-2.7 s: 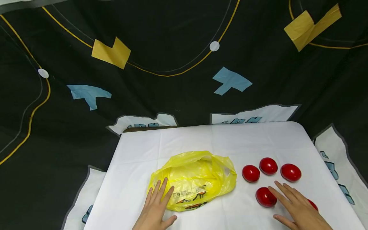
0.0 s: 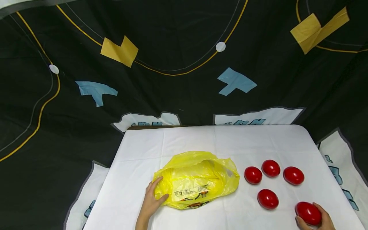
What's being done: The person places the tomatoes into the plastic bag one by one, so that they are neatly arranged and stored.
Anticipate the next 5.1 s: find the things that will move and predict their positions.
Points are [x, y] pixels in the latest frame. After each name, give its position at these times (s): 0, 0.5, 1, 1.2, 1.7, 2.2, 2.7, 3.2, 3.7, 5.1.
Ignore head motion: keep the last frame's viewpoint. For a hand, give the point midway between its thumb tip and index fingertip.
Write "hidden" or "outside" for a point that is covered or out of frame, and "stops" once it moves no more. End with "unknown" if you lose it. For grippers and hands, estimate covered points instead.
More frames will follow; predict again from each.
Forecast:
red tomato: hidden hidden hidden [304, 203] [297, 198] [284, 192] [262, 184] [237, 183] [214, 186] [182, 189]

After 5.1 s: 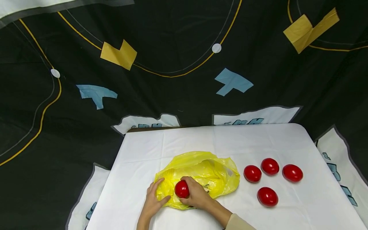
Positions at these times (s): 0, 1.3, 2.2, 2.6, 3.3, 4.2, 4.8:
right hand: [176, 188] [192, 182] [250, 182] [257, 185] [259, 192] stops

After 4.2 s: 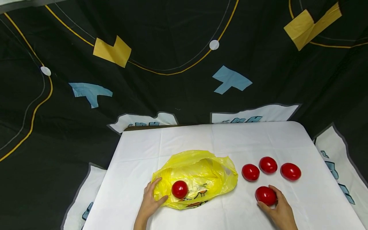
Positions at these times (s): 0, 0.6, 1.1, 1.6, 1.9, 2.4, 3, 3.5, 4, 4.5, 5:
red tomato: [266, 195] [265, 195] [248, 191] [230, 187] [219, 182] [208, 179] [196, 173] [190, 173] [184, 173] [182, 174] [180, 173]
right hand: [258, 193] [257, 191] [239, 187] [223, 184] [212, 180] [200, 176] [189, 172] [183, 171] [178, 172] [177, 172] [175, 171]

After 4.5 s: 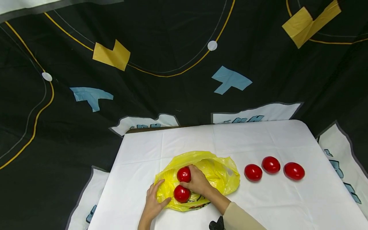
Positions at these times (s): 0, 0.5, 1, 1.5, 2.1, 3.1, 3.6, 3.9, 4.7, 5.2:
right hand: [179, 174] [177, 172] [175, 172] [174, 173] [174, 173] [180, 172] [188, 172] [193, 171] [230, 174] [250, 173]

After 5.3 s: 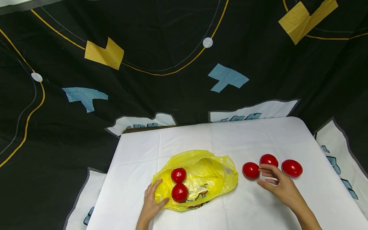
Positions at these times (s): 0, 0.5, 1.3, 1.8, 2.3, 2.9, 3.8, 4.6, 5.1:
right hand: [252, 171] [268, 170] [280, 170] [287, 169] [294, 166] [290, 167] stops

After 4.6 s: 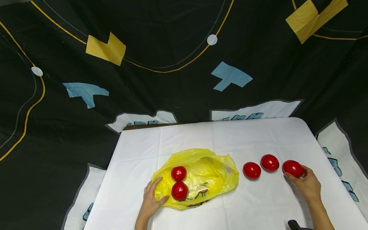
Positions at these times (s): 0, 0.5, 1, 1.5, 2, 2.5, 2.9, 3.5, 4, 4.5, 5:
red tomato: [293, 169] [293, 169] [292, 171] [293, 172] [294, 173] [295, 172] [293, 172] [287, 174] [281, 175] [272, 176] [261, 178]
right hand: [289, 169] [290, 169] [289, 170] [290, 171] [291, 173] [292, 170] [290, 170] [282, 172] [277, 174] [266, 175] [255, 176]

